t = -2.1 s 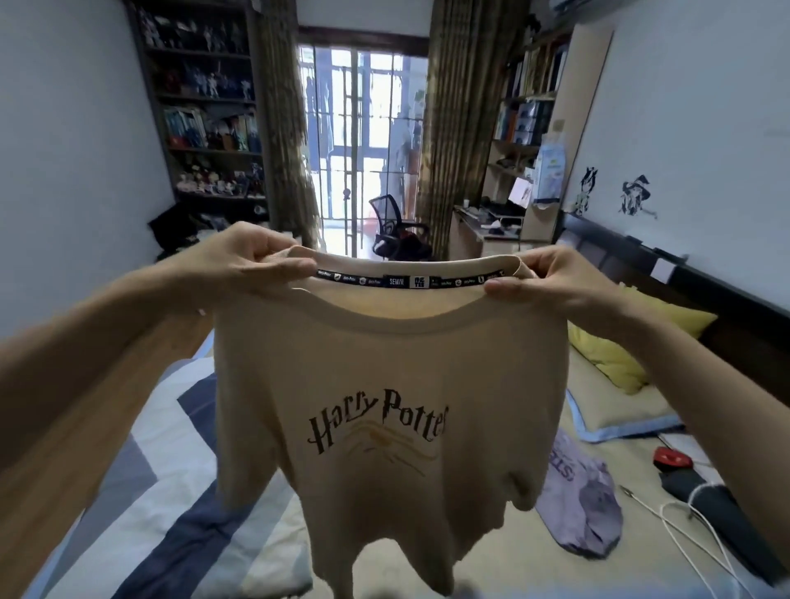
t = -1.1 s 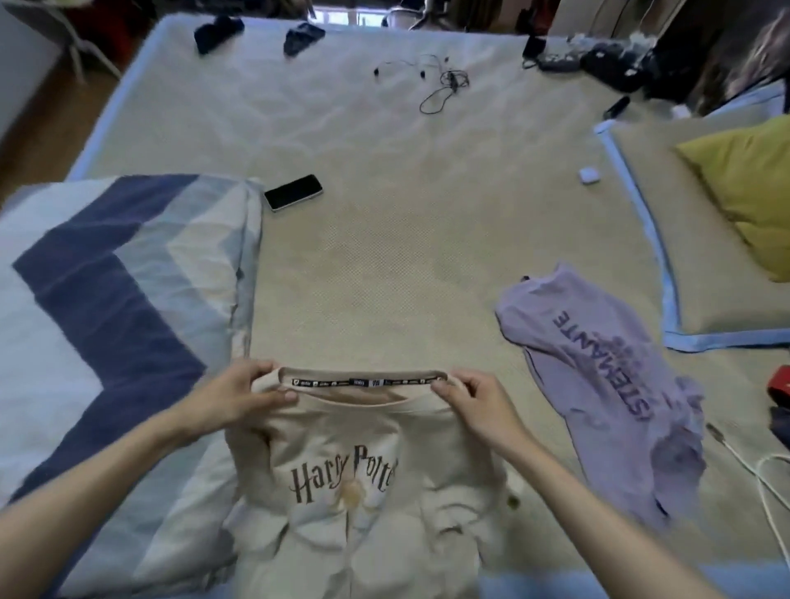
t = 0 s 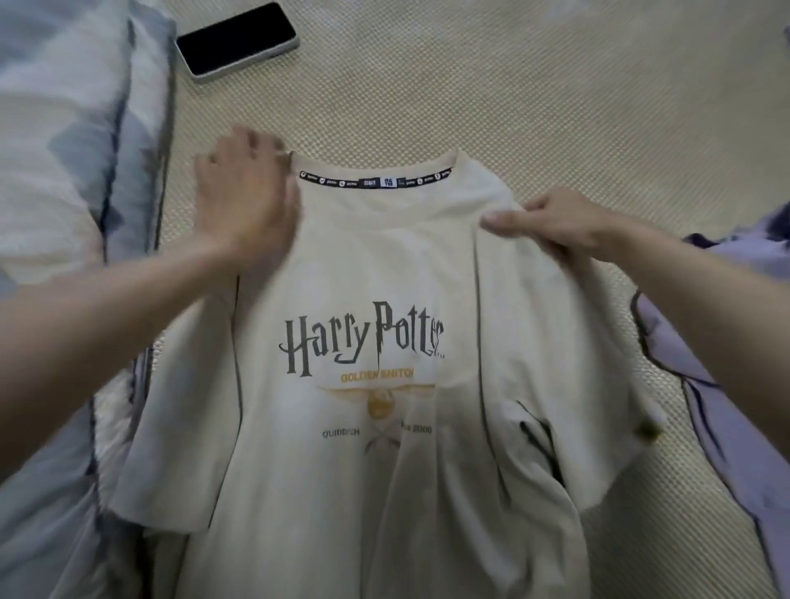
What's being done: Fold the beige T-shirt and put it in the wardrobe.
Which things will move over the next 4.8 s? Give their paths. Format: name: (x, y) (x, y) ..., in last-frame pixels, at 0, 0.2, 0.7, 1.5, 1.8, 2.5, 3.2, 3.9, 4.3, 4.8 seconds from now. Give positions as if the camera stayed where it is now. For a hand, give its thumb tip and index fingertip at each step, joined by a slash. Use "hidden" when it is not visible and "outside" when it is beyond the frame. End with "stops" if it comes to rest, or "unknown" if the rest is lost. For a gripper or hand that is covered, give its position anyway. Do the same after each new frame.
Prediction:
beige Harry Potter T-shirt: (377, 414) (377, 418) (378, 420) (382, 454) (369, 467) (374, 475) (378, 477) (327, 518) (323, 517) (333, 531)
left hand: (291, 173)/(271, 152) (446, 334)/(446, 289) (519, 379)/(509, 318) (454, 413)/(435, 347) (324, 450)/(311, 381) (328, 451)/(312, 383) (191, 444)/(153, 420) outside outside/(24, 454) outside
right hand: (481, 227)/(516, 247) (596, 378)/(597, 367) (652, 333)/(664, 327) (644, 372)/(662, 325) (674, 412)/(686, 405) (672, 408)/(709, 441) (332, 439)/(340, 427) (30, 464)/(101, 331) outside/(39, 344) (45, 384)/(47, 382)

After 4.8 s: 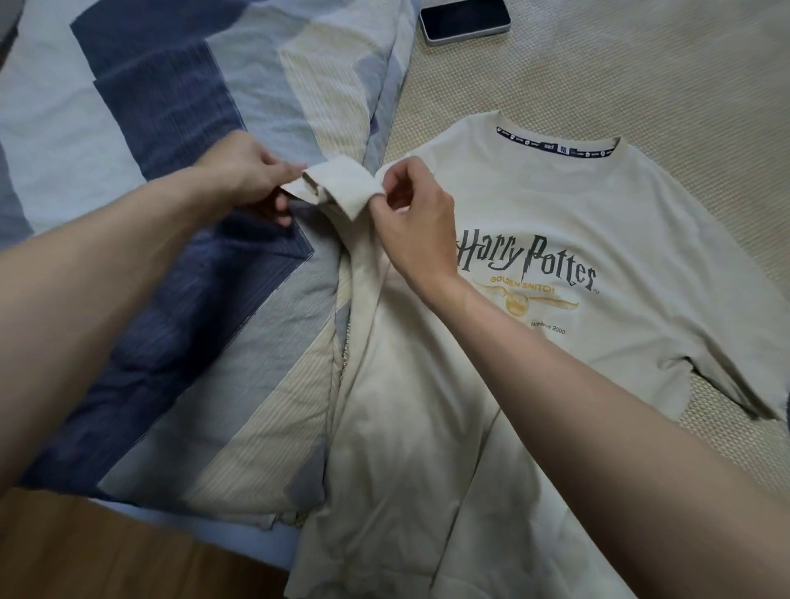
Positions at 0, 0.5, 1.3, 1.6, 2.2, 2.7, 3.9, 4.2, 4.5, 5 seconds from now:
beige Harry Potter T-shirt: (512, 346) (500, 343) (487, 341) (493, 350) (495, 360) (582, 390) (609, 335) (634, 336) (616, 343) (620, 403)
left hand: (304, 166)/(294, 198) (310, 209)/(314, 236) (283, 208)/(278, 216) (264, 262)/(273, 249) (300, 204)/(278, 220) (626, 223)/(665, 194) (583, 189)/(583, 176) (667, 153)/(653, 144) (631, 190)/(655, 153) (590, 442)/(542, 417)
right hand: (379, 200)/(384, 197) (324, 155)/(331, 163) (323, 157)/(327, 158) (321, 213)/(314, 186) (352, 295)/(352, 250) (651, 204)/(627, 195) outside/(779, 333) outside outside (688, 441)/(698, 447)

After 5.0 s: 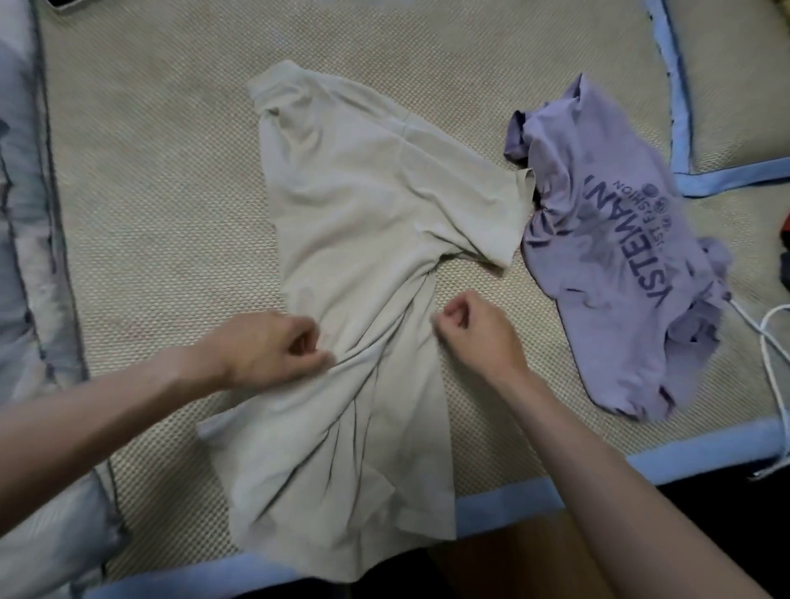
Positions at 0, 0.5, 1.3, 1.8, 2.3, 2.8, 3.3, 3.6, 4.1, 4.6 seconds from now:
beige Harry Potter T-shirt: (358, 309) (350, 347) (374, 351) (378, 364) (382, 345) (382, 330) (377, 293) (380, 272) (363, 281) (353, 167)
left hand: (335, 356)/(300, 353) (296, 470)/(277, 459) (400, 548)/(386, 517) (483, 576)/(469, 541) (324, 441)/(296, 426) (347, 566)/(329, 552) (419, 179)/(415, 152) (455, 188)/(454, 157) (287, 110)/(273, 129) outside
right hand: (436, 313)/(449, 314) (437, 459)/(451, 434) (462, 522)/(474, 504) (481, 548)/(477, 560) (452, 515)/(478, 545) (455, 475)/(478, 477) (472, 218)/(454, 215) (499, 193)/(507, 187) (420, 157)/(428, 165) (398, 16)/outside

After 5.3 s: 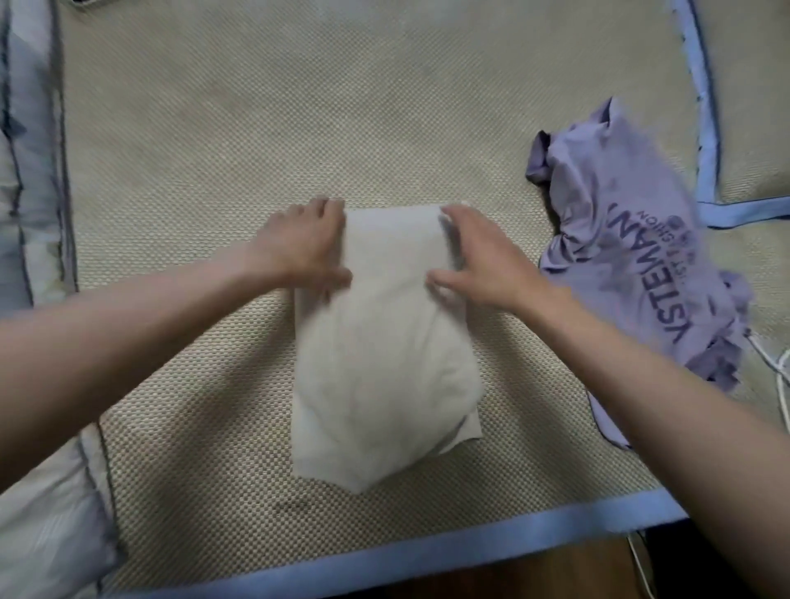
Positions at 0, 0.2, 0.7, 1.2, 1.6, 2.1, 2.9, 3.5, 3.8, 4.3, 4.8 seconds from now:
beige Harry Potter T-shirt: (385, 340) (386, 344) (388, 398) (394, 399) (645, 572) hidden hidden hidden hidden hidden hidden
left hand: (351, 284)/(336, 222) (361, 249)/(352, 227) (335, 501)/(340, 445) (347, 381)/(314, 325) (612, 549)/(496, 372) unknown
right hand: (429, 277)/(442, 216) (405, 266)/(424, 231) (442, 470)/(432, 442) (428, 377)/(475, 337) (680, 473)/(679, 458) unknown

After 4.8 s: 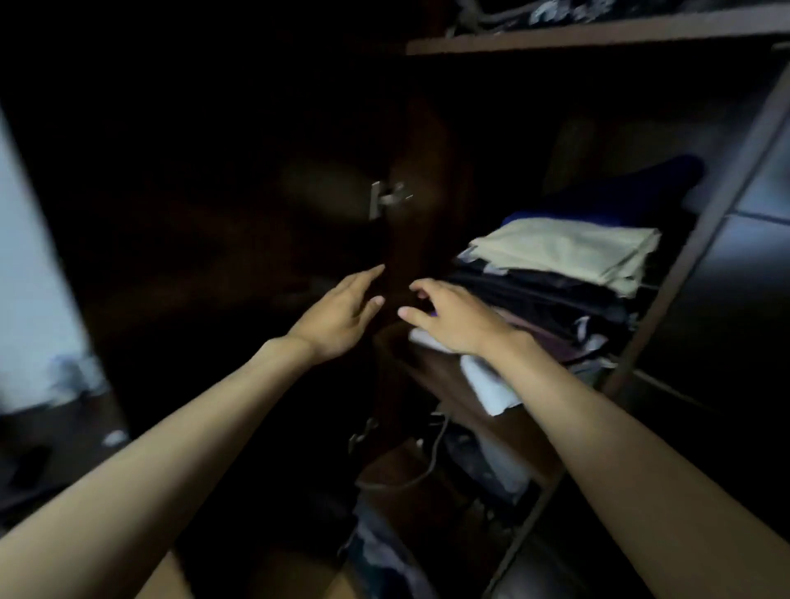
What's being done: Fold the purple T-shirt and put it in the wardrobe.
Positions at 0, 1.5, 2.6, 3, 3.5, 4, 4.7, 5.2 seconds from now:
right hand: (399, 311)/(411, 287) outside outside unknown

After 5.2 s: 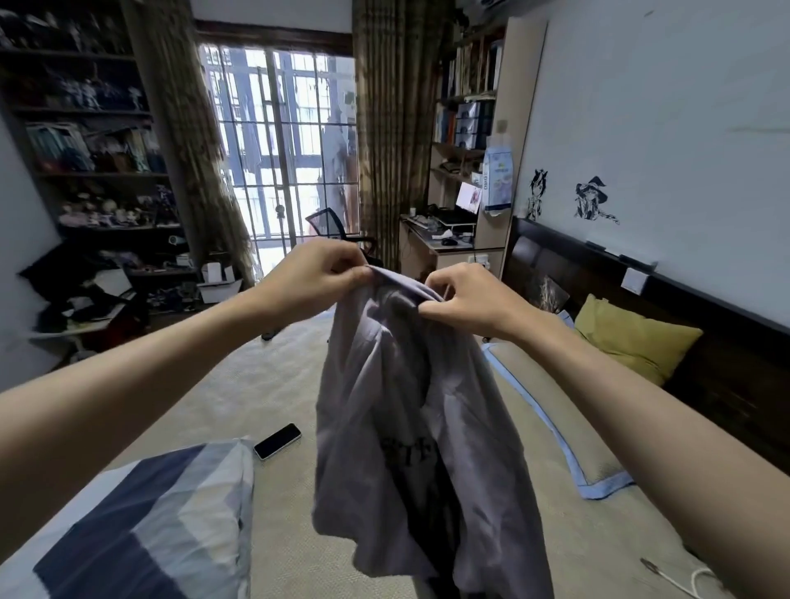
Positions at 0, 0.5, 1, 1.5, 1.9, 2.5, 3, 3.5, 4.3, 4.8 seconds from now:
purple printed T-shirt: (426, 445) (359, 468) (394, 457) (379, 447) (390, 454) (395, 550) outside outside outside (402, 580)
left hand: (372, 272)/(365, 284) (379, 326)/(378, 304) (343, 305)/(312, 305) (301, 297)/(306, 312) (323, 331)/(327, 364) (306, 348)/(294, 377) outside outside (347, 516)/(340, 527) (353, 508)/(332, 502)
right hand: (421, 308)/(427, 313) (412, 303)/(391, 313) (441, 310)/(446, 319) (457, 294)/(437, 308) (442, 323)/(448, 351) (453, 361)/(494, 383) outside (480, 586)/outside (408, 495)/(418, 502) (421, 491)/(428, 509)

